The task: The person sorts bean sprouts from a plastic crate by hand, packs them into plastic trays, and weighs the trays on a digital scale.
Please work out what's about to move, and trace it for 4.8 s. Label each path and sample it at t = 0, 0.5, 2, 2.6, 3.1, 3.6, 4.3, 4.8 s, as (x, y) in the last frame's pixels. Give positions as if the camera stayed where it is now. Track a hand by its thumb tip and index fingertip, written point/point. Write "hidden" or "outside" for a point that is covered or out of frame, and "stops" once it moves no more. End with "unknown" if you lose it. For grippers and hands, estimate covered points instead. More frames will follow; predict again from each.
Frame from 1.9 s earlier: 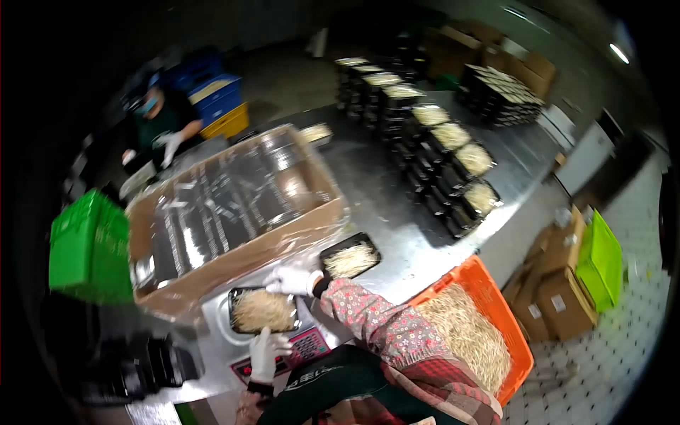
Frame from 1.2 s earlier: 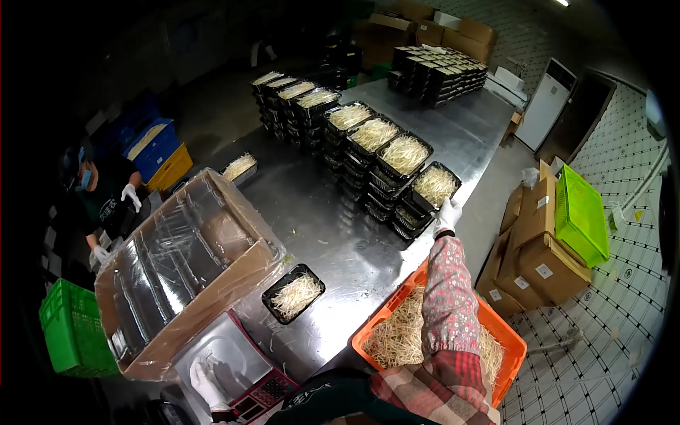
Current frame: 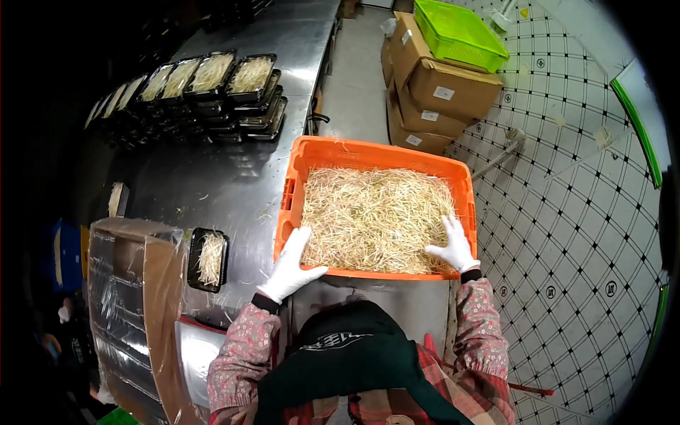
handful of bean sprouts: hidden (397, 263) (356, 217) (327, 211) (328, 189) (347, 237) (346, 200) (339, 208)
left hand: (322, 270)/(307, 229) (397, 261)/(408, 243) (350, 215)/(345, 199) (323, 215)/(330, 217) (332, 186)/(316, 178) (347, 250)/(335, 211) (348, 226)/(361, 201) (322, 218)/(327, 228)
right hand: (427, 250)/(445, 218) (416, 263)/(411, 250) (374, 206)/(374, 189) (332, 212)/(333, 200) (334, 179)/(335, 171) (367, 239)/(346, 202) (359, 200)/(358, 184) (336, 210)/(345, 187)

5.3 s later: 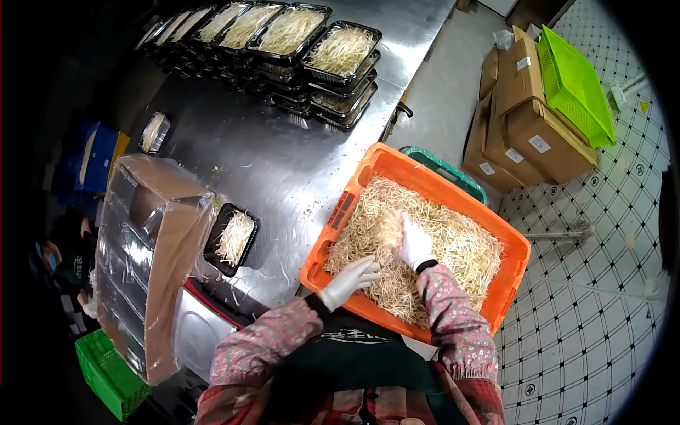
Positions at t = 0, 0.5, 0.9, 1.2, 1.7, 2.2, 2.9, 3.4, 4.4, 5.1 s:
black plastic tray: (232, 239) (232, 239) (229, 239) (216, 292) (184, 346) stops
black plastic tray: hidden hidden hidden hidden hidden hidden hidden (190, 418) (156, 370) (201, 296)
handful of bean sprouts: (391, 232) (393, 228) (391, 237) (219, 313) (184, 350) stops
small tuft of bean sprouts: hidden hidden hidden hidden hidden hidden (158, 326) (200, 272) (162, 362) (209, 289)
left hand: (368, 260)/(373, 257) (221, 280)/(206, 280) (221, 264)/(212, 256) (203, 315)/(188, 304) (181, 361)/(165, 358) (180, 351)/(167, 340) (179, 367)/(161, 359) (210, 407)/(203, 407) (203, 354)/(193, 343) (165, 354)/(152, 352)
right hand: (396, 249)/(407, 214) (399, 248)/(408, 214) (399, 259)/(399, 218) (249, 306)/(207, 287) (195, 354)/(171, 347) (199, 334)/(173, 316) (176, 298)/(169, 285) (216, 257)/(213, 245) (187, 329)/(161, 319) (208, 265)/(191, 224)

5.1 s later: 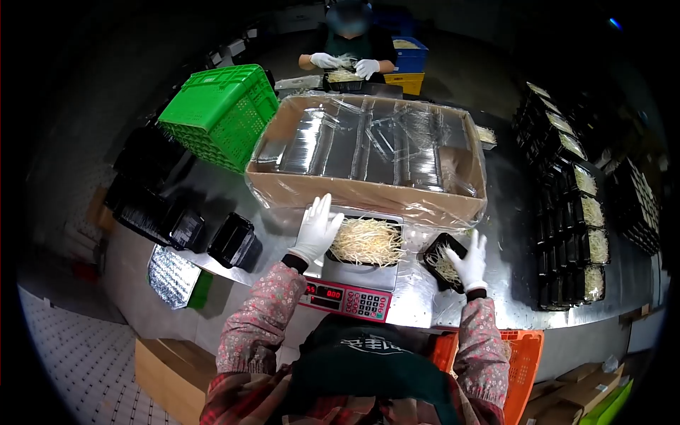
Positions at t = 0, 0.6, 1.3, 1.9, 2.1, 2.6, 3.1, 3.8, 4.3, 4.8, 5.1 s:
black plastic tray: (364, 241) (364, 241) (364, 241) (360, 243) (360, 242) (363, 242) (364, 243) (364, 240) (362, 242) (328, 249) (357, 241)
handful of bean sprouts: (365, 241) (373, 243) (361, 242) (361, 242) (361, 242) (362, 244) (364, 243) (364, 240) (364, 240) (337, 250) (366, 242)
left hand: (342, 217)/(329, 194) (382, 256)/(375, 224) (319, 265)/(312, 211) (343, 255)/(333, 225) (338, 276)/(318, 230) (370, 264)/(366, 222) (351, 265)/(349, 217) (348, 258)/(342, 212) (373, 256)/(369, 229) (340, 267)/(330, 232) (373, 261)/(362, 224)
right hand: (448, 252)/(478, 229) (393, 260)/(397, 252) (456, 273)/(461, 259) (394, 232)/(394, 228) (401, 225)/(400, 222) (367, 259)/(367, 226) (389, 248)/(385, 216) (395, 230)/(404, 204) (360, 243)/(374, 220) (382, 240)/(388, 216) (452, 188)/(459, 174)

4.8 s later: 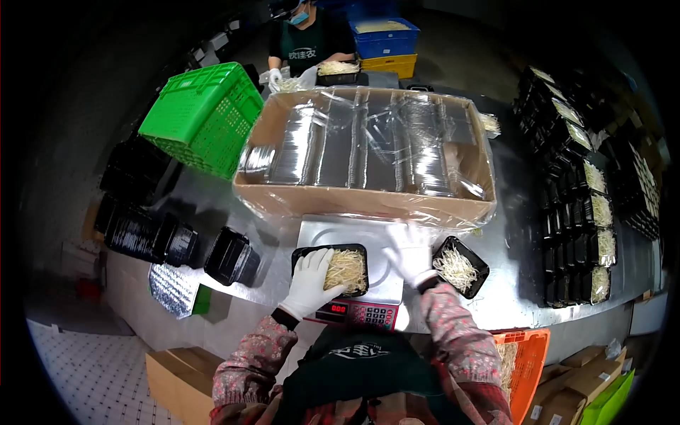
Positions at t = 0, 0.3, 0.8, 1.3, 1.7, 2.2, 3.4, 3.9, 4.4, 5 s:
black plastic tray: (329, 271) (360, 261) (360, 265) (353, 274) (353, 274) (353, 274) (358, 264) (359, 261) (361, 258) (410, 269)
clear plastic lid: hidden hidden (462, 175) (376, 235) (349, 263) (367, 257) (360, 260) (361, 258) (362, 256) (409, 267)
handful of bean sprouts: (339, 271) (370, 262) (372, 267) (351, 276) (351, 276) (351, 276) (358, 264) (359, 262) (360, 259) (411, 270)
left hand: (344, 287)/(331, 251) (378, 280)/(365, 240) (370, 268)/(371, 246) (296, 209)/(337, 209) (295, 240)/(310, 226) (338, 256)/(336, 243) (324, 266)/(322, 269) (327, 271)/(329, 277) (361, 279)/(371, 287) (378, 278)/(381, 292)
right hand: (387, 252)/(392, 225) (462, 197)/(469, 182) (469, 172)/(470, 171) (425, 270)/(416, 257) (405, 304)/(393, 290) (406, 253)/(404, 240) (395, 269)/(403, 268) (397, 273)/(404, 275) (332, 249)/(339, 221) (429, 267)/(426, 265)

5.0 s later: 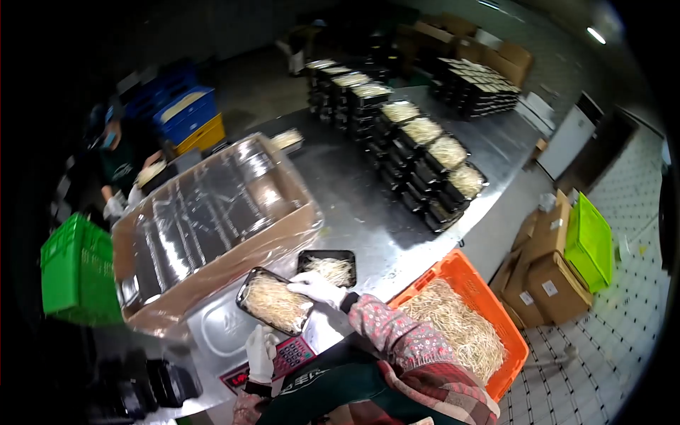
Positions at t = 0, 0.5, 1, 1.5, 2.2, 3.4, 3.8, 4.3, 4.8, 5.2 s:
black plastic tray: (275, 302) (482, 168) (475, 171) stops
clear plastic lid: (275, 301) (482, 167) (476, 170) stops
handful of bean sprouts: (275, 302) (482, 168) (476, 170) stops
left hand: (257, 325)/(269, 333) (333, 278)/(332, 266) (325, 274)/(331, 271) (376, 299)/(374, 270) (456, 360)/(464, 331) (474, 329)/(475, 316) (475, 330)/(475, 317) (474, 329)/(480, 313) (468, 333)/(482, 314) (474, 333)/(484, 325)
right hand: (289, 290)/(288, 289) (490, 174)/(498, 173) (502, 197)/(498, 198) (507, 347)/(511, 343) (468, 365)/(494, 344) (488, 335)/(497, 332) (483, 333)/(494, 330) (482, 330)/(493, 329) (476, 337)/(485, 337) (476, 345)/(486, 335)

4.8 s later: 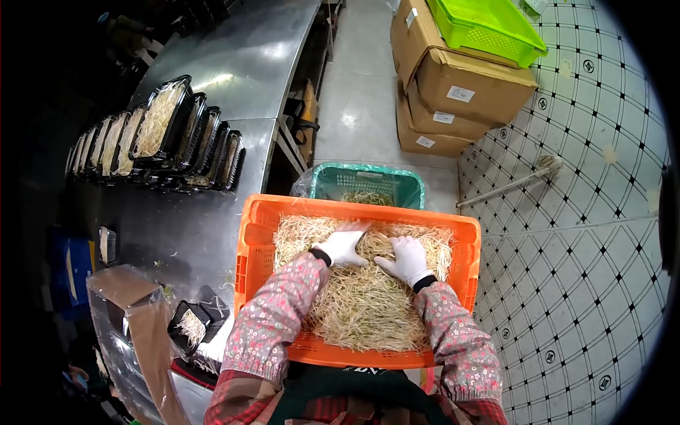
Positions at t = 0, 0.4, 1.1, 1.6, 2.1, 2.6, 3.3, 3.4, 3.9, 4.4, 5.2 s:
handful of bean sprouts: (374, 246) (377, 260) (374, 257) (319, 368) (319, 368) (319, 368) (314, 362) (302, 354) (268, 327) (266, 332) (258, 298)
left hand: (365, 261)/(369, 220) (367, 263)/(373, 243) (375, 238)/(371, 239) (333, 351)/(342, 325) (359, 297)/(356, 268) (354, 295)/(354, 268) (325, 324)/(337, 299) (311, 312)/(317, 282) (313, 319)/(329, 303) (312, 314)/(321, 270) (300, 297)/(314, 281)
right hand: (379, 260)/(395, 245) (382, 275)/(388, 251) (381, 239)/(393, 247) (372, 359)/(376, 330) (367, 284)/(379, 260) (381, 286)/(396, 263) (379, 326)/(369, 300) (378, 321)/(369, 292) (337, 290)/(338, 259) (335, 328)/(321, 278) (336, 269)/(345, 249)

